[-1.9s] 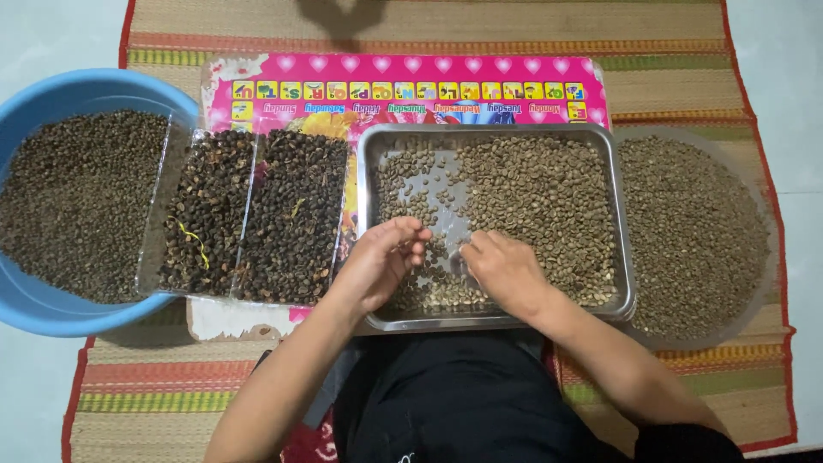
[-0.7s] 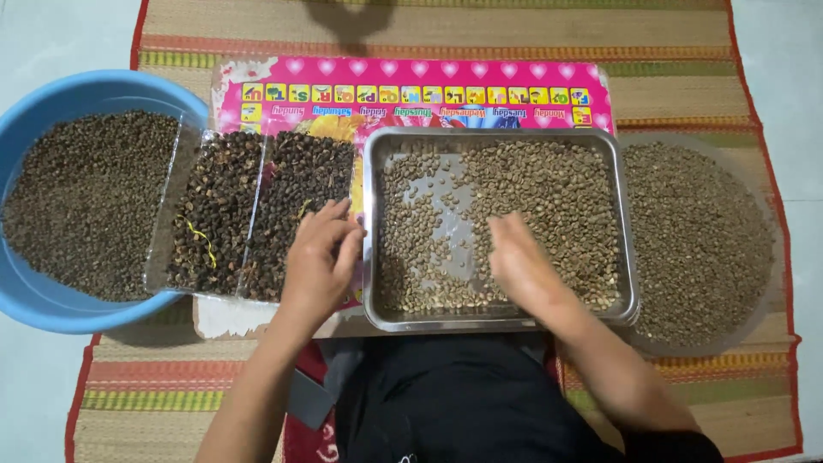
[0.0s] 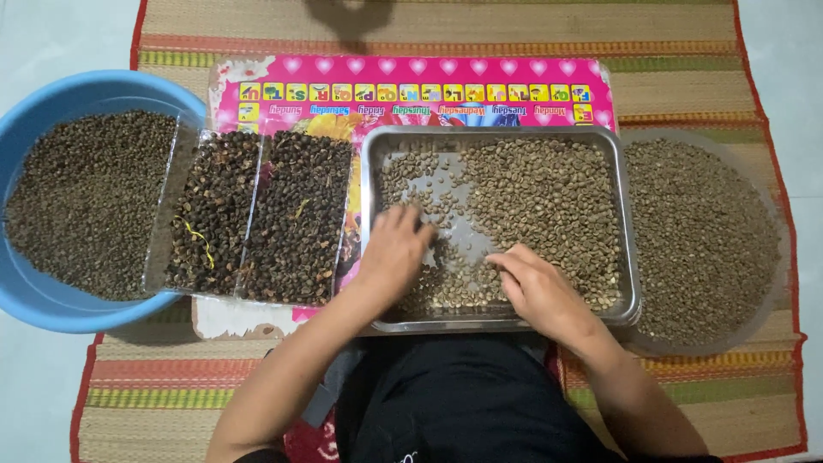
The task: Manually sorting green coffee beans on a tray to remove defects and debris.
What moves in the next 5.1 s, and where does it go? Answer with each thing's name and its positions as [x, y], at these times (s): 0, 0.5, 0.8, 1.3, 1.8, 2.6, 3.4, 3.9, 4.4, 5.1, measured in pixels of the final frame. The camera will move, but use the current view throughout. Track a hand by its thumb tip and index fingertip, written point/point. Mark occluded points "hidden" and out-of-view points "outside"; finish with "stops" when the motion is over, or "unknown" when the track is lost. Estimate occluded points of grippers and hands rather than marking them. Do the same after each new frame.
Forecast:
loose green coffee beans: [435, 257] [432, 239] [415, 243] [418, 213] [423, 224] [423, 215] [421, 213] [426, 226] [445, 219] [445, 219]
left hand: [418, 243]/[432, 230] [424, 254]/[427, 259] [383, 236]/[388, 233] [467, 286]/[486, 254] [472, 297]/[492, 291] [434, 274]/[443, 272] [437, 267]/[434, 266] [404, 245]/[405, 248] [404, 236]/[403, 239] [423, 247]/[419, 252]
right hand: [505, 276]/[490, 261] [463, 281]/[456, 273] [450, 271]/[459, 271] [583, 245]/[570, 228] [543, 270]/[534, 260] [512, 252]/[505, 239] [505, 255]/[502, 244] [494, 265]/[494, 252] [468, 264]/[462, 257] [441, 255]/[454, 257]

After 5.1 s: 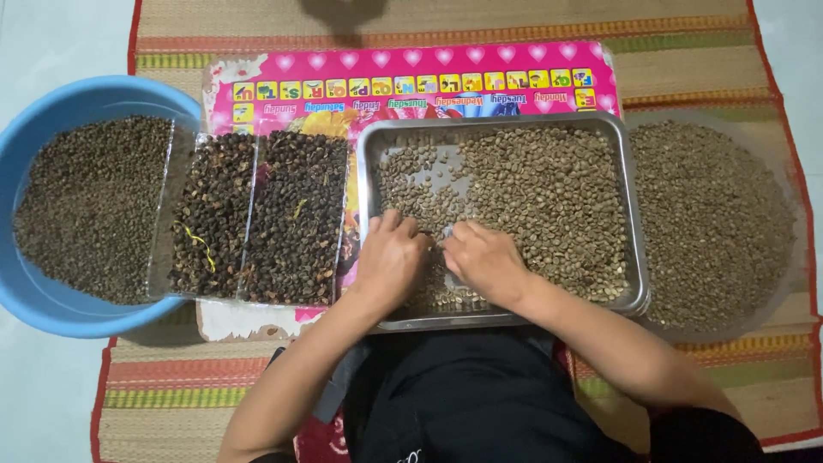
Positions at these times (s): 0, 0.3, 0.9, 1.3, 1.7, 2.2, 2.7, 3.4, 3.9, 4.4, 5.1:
loose green coffee beans: [427, 219] [427, 219] [427, 219] [427, 219] [427, 219] [427, 219] [427, 219] [427, 219] [427, 219] [427, 219] [429, 243]
left hand: [425, 245]/[421, 249] [427, 246]/[421, 249] [427, 246]/[423, 247] [428, 252]/[421, 244] [421, 243]/[435, 238] [418, 262]/[416, 256] [403, 252]/[397, 244] [405, 222]/[404, 206] [449, 272]/[474, 277] [277, 233]/[302, 269] [400, 271]/[404, 259]
right hand: [443, 253]/[457, 254] [478, 253]/[475, 256] [488, 254]/[478, 250] [464, 267]/[472, 270] [537, 233]/[526, 218] [497, 261]/[493, 255] [478, 264]/[482, 261] [506, 251]/[506, 251] [443, 320]/[432, 294] [543, 278]/[529, 245] [487, 255]/[475, 232]

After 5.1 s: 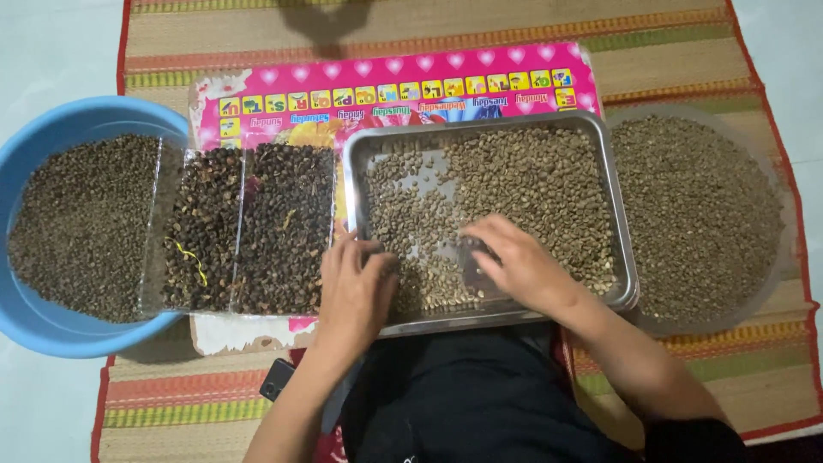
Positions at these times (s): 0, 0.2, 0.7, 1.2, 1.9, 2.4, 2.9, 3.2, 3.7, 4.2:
loose green coffee beans: [414, 244] [412, 232] [414, 244] [416, 234] [418, 241] [407, 213] [402, 220] stops
left hand: [392, 274]/[395, 263] [425, 300]/[439, 283] [396, 269]/[402, 251] [403, 252]/[411, 240] [388, 254]/[389, 226] [451, 285]/[459, 233] [470, 270]/[481, 221] [431, 290]/[424, 255] [424, 307]/[425, 267] [424, 307]/[429, 274]
right hand: [477, 255]/[465, 233] [489, 280]/[472, 283] [475, 293]/[478, 292] [477, 269]/[478, 256] [459, 285]/[470, 286] [508, 255]/[496, 251] [509, 235]/[497, 227] [483, 214]/[477, 207] [473, 216]/[482, 224] [459, 224]/[458, 217]

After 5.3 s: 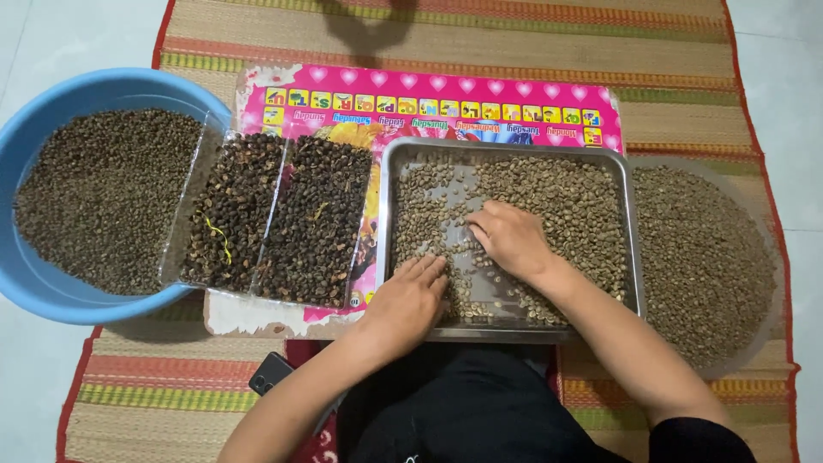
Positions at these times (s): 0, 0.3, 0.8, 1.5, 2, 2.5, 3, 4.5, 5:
loose green coffee beans: [422, 229] [422, 229] [422, 229] [417, 245] [420, 229] [431, 259] [426, 244] [415, 258] [419, 227]
left hand: [443, 305]/[444, 278] [446, 309]/[445, 282] [443, 317]/[445, 286] [443, 315]/[452, 286] [461, 301]/[465, 266] [404, 271]/[417, 246] [445, 288]/[448, 292] [444, 303]/[446, 301] [496, 278]/[505, 227]
right hand: [472, 228]/[471, 220] [465, 232]/[459, 222] [487, 228]/[482, 223] [358, 191]/[361, 129] [487, 251]/[474, 247] [469, 301]/[466, 263] [480, 255]/[476, 251] [419, 237]/[426, 233] [523, 204]/[514, 179]

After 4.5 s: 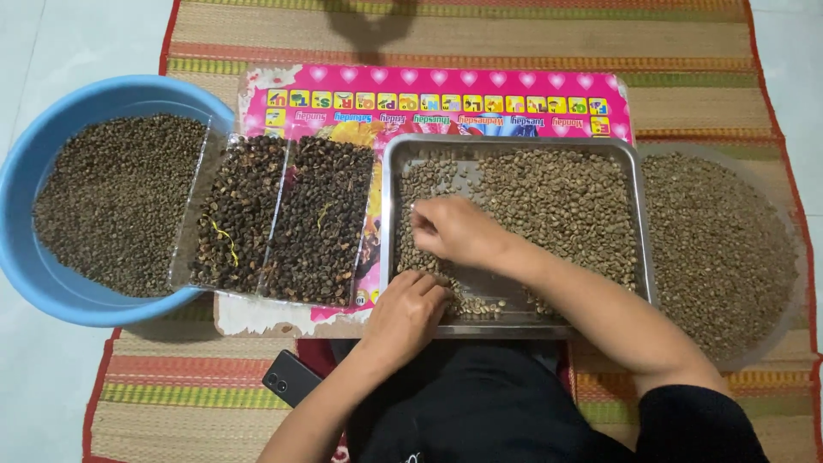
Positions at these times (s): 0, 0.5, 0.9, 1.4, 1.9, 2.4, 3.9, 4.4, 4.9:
loose green coffee beans: [414, 255] [418, 223] [438, 276] [447, 260] [453, 260] [433, 266] stops
left hand: [444, 299]/[446, 296] [497, 270]/[504, 218] [465, 222]/[459, 181] [463, 275]/[431, 214] [448, 275]/[443, 235] [446, 274]/[441, 231] [431, 265]/[428, 234] stops
right hand: [417, 233]/[424, 229] [519, 194]/[509, 169] [553, 226]/[542, 206] [535, 239]/[528, 219] [481, 233]/[471, 223] [485, 200]/[478, 188] [474, 186]/[471, 181] [456, 213]/[460, 214] [483, 188]/[472, 180]

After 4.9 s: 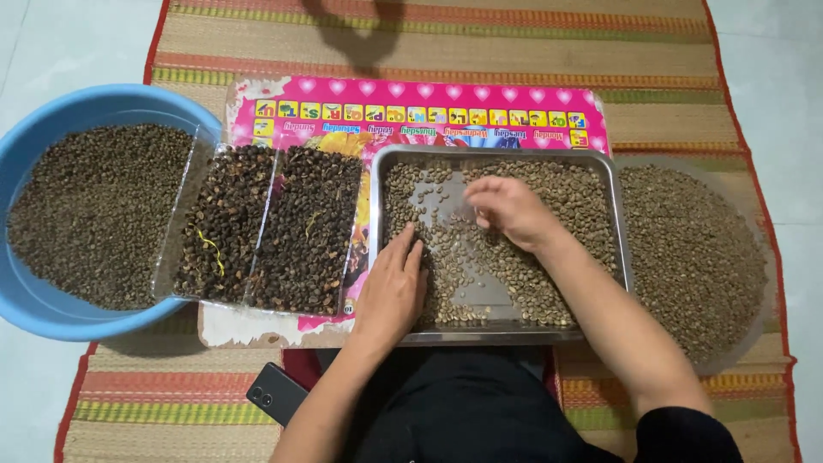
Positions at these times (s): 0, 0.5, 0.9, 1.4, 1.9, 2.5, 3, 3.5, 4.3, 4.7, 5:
loose green coffee beans: [442, 257] [442, 257] [442, 257] [442, 257] [442, 257] [442, 257] [434, 290] [436, 246] [429, 278] stops
left hand: [422, 272]/[418, 243] [423, 274]/[418, 243] [423, 275]/[419, 244] [421, 274]/[418, 244] [420, 273]/[417, 244] [425, 277]/[421, 251] [434, 231]/[437, 223] [435, 293]/[434, 293] unknown
right hand: [473, 199]/[462, 191] [465, 203]/[464, 199] [457, 220]/[462, 224] [451, 220]/[459, 221] [448, 223]/[452, 226] [280, 191]/[252, 190] [485, 215]/[474, 211] [465, 249]/[462, 245] [449, 221]/[455, 214] [369, 232]/[372, 231] [379, 216]/[349, 210]

